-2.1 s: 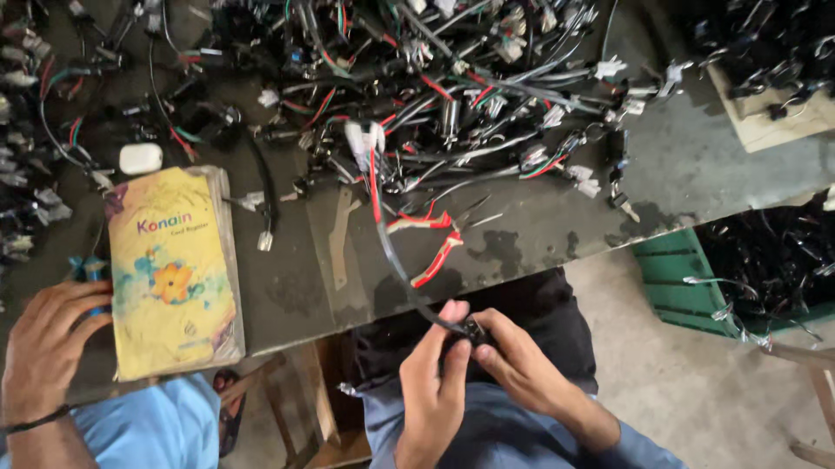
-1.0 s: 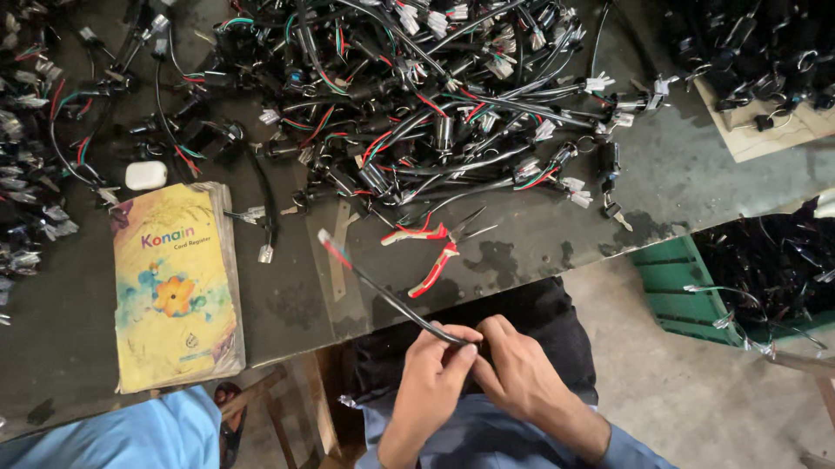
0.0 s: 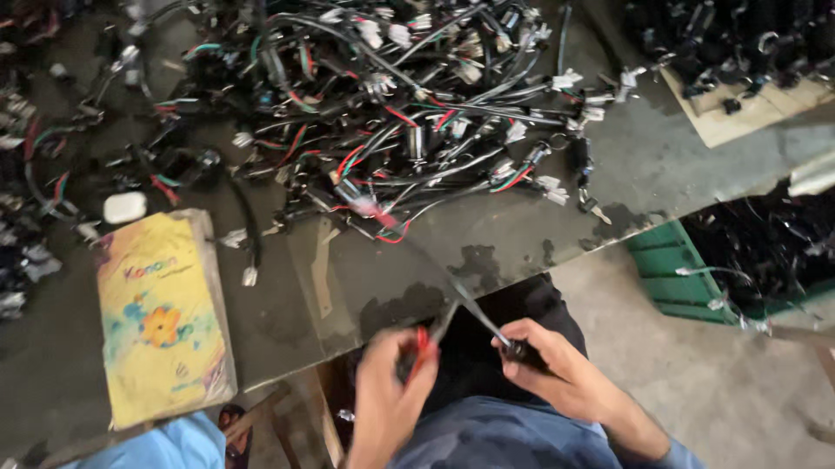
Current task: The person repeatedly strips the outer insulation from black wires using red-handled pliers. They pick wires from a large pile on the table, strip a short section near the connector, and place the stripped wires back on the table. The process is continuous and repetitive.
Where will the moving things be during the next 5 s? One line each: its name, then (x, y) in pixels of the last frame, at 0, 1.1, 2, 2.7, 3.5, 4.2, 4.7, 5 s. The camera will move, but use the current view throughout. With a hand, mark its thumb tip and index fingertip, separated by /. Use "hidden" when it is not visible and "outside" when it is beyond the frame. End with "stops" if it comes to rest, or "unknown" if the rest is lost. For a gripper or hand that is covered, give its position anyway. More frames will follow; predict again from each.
red-handled pliers: (424, 345) (460, 364) (465, 369) (435, 350) (373, 281) stops
black wire harness with key switch: (450, 280) (413, 287) (418, 315) (421, 175) hidden hidden hidden hidden
black wire harness with key switch: hidden hidden hidden hidden (531, 300) (602, 215) (654, 204) (671, 186)
black wire harness with key switch: hidden hidden hidden hidden (482, 262) (528, 223) (535, 222) (534, 227)
left hand: (440, 351)/(429, 344) (463, 377)/(453, 361) (481, 372)/(469, 351) (439, 360)/(423, 347) (495, 323)/(495, 296) (482, 209)/(485, 172) (461, 182)/(458, 151) (455, 184)/(453, 151)
right hand: (499, 363)/(492, 341) (479, 352)/(473, 324) (485, 384)/(489, 360) (619, 259)/(640, 226) (500, 396)/(521, 367) (636, 244)/(591, 230) (623, 247)/(619, 224) (641, 251)/(643, 213)

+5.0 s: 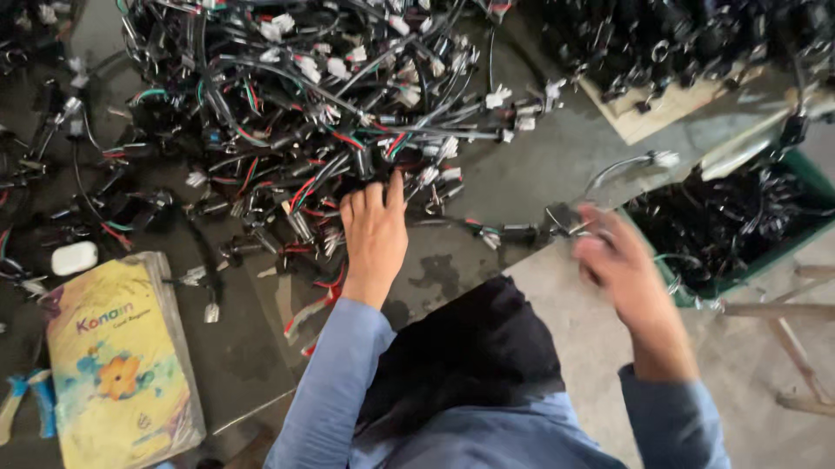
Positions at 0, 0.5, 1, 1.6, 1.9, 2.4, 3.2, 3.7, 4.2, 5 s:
black wire harness with key switch: (600, 182) (450, 286) (462, 346) (342, 384) (335, 353) (325, 370) (392, 352) (369, 351) (346, 375) (364, 400)
left hand: (405, 199)/(398, 168) (440, 308)/(458, 287) (456, 383)/(450, 360) (319, 390)/(348, 387) (346, 388)/(376, 365) (399, 405)/(371, 367) (418, 407)/(396, 393) (431, 409)/(412, 393) (429, 412)/(411, 395) (455, 404)/(447, 379)
right hand: (582, 245)/(581, 209) (466, 380)/(459, 367) (482, 295)/(460, 308) (425, 402)/(426, 382) (433, 406)/(433, 390) (431, 406)/(423, 388) (429, 426)/(427, 388) (444, 422)/(438, 394) (446, 436)/(439, 398) (459, 405)/(449, 379)

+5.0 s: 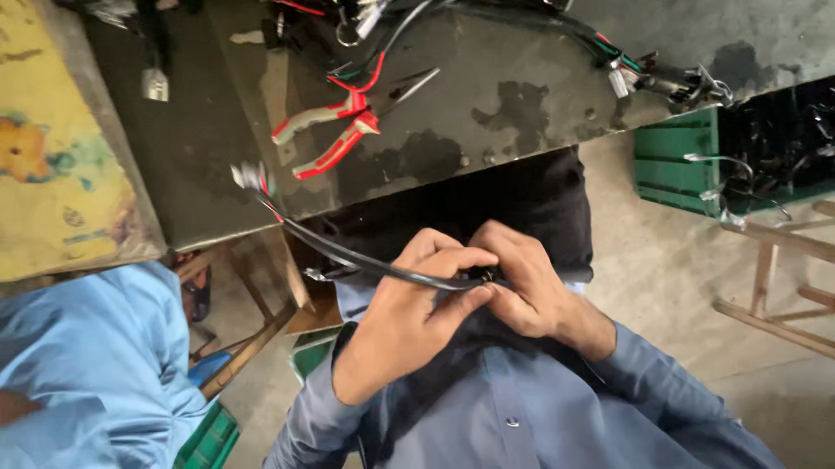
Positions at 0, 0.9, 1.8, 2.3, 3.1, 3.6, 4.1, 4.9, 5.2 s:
red-handled pliers: (354, 116) (354, 116) (481, 260) (458, 251) (487, 280) (462, 252) (437, 69) stops
black wire harness with key switch: (359, 261) (361, 256) (454, 161) (448, 136) (403, 252) (503, 148) hidden hidden hidden
left hand: (481, 297)/(480, 265) (493, 327)/(476, 285) (500, 268)/(491, 243) (466, 264)/(452, 243) (496, 272)/(496, 241) (467, 261)/(455, 239) outside outside (95, 78)/(136, 18)
right hand: (482, 296)/(474, 260) (510, 302)/(482, 294) (519, 284)/(495, 239) (496, 248)/(490, 217) (539, 343)/(541, 313) (622, 233)/(594, 188) (582, 128)/(628, 67) (464, 250)/(462, 217) (456, 257)/(452, 224)

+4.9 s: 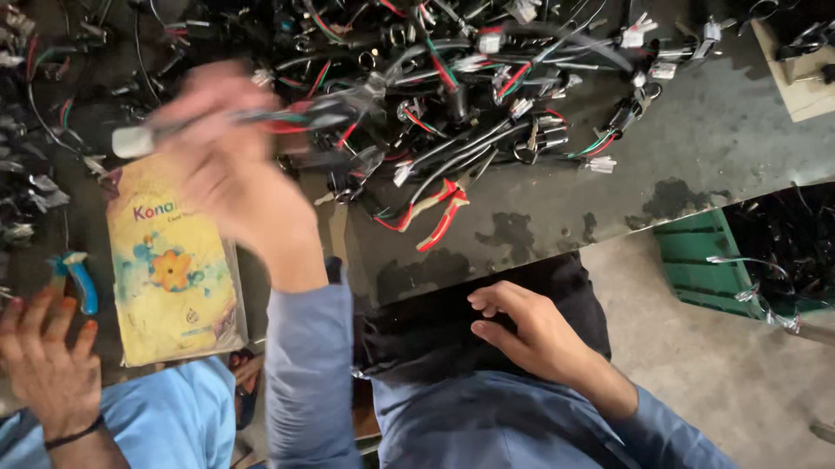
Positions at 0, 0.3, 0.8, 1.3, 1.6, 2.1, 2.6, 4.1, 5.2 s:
black wire harness with key switch: (248, 120) (190, 235) (397, 314) (449, 340) (372, 343) (375, 419) (502, 295) (348, 284) (380, 266)
black cable with white connector: hidden hidden hidden hidden (436, 311) (435, 172) hidden hidden hidden
left hand: (216, 120)/(226, 102) (261, 223)/(276, 195) (378, 404)/(405, 380) (434, 400)/(454, 402) (383, 386)/(407, 377) (376, 434)/(384, 423) (464, 328)/(474, 336) (364, 319)/(400, 327) (443, 326)/(424, 298)
right hand: (475, 323)/(472, 296) (469, 328)/(464, 301) (422, 237)/(399, 193) (431, 357)/(430, 348) (443, 364)/(431, 354) (465, 227)/(466, 234) (505, 274)/(483, 306) (450, 349)/(454, 311) (449, 349)/(445, 311)

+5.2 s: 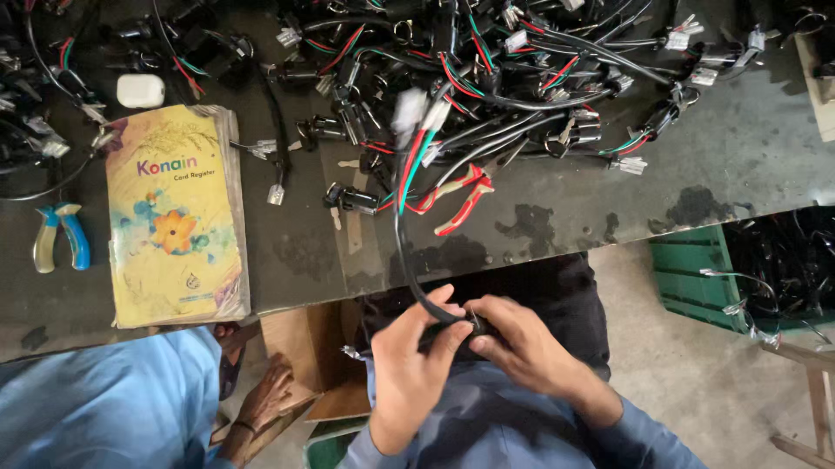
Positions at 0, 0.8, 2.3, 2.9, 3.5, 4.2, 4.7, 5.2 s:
red-handled pliers: (471, 185) (471, 185) (500, 323) (479, 323) (490, 321) (482, 311) (470, 200) (470, 200)
black wire harness with key switch: (406, 254) (384, 292) (459, 247) (453, 240) (467, 260) (442, 126) hidden hidden
black wire harness with key switch: hidden hidden hidden hidden hidden hidden (406, 66) (406, 178)
left hand: (467, 322)/(450, 292) (484, 333)/(484, 313) (514, 331)/(507, 314) (482, 334)/(470, 318) (501, 330)/(489, 308) (475, 320)/(471, 304) (385, 89)/(376, 70) (388, 239)/(394, 238)
right hand: (468, 346)/(466, 307) (481, 337)/(486, 317) (525, 345)/(509, 312) (509, 312)/(504, 286) (512, 326)/(520, 302) (702, 214)/(687, 197) (536, 299)/(546, 267) (498, 309)/(495, 280)

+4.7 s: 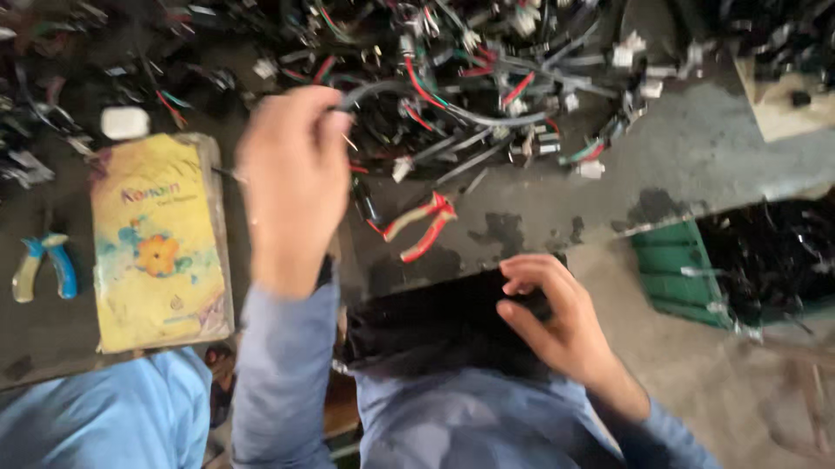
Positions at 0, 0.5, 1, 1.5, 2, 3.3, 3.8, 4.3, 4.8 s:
red-handled pliers: (434, 214) (434, 214) (434, 214) (434, 214) (434, 214) (434, 214) (434, 214) (440, 209) (462, 336)
black wire harness with key switch: (359, 94) (369, 197) (390, 257) (484, 323) (346, 303) (382, 291) (392, 291) (463, 219) (435, 255)
left hand: (341, 116)/(331, 99) (355, 255)/(361, 255) (388, 291)/(400, 291) (471, 343)/(471, 337) (352, 333)/(383, 334) (468, 358)/(469, 327) (453, 352)/(458, 332) (458, 237)/(434, 195) (474, 352)/(466, 326)
right hand: (502, 304)/(509, 273) (468, 318)/(464, 290) (480, 306)/(467, 282) (517, 263)/(509, 268) (447, 348)/(446, 325) (466, 355)/(464, 325) (466, 351)/(468, 345) (495, 303)/(501, 271) (499, 347)/(492, 322)

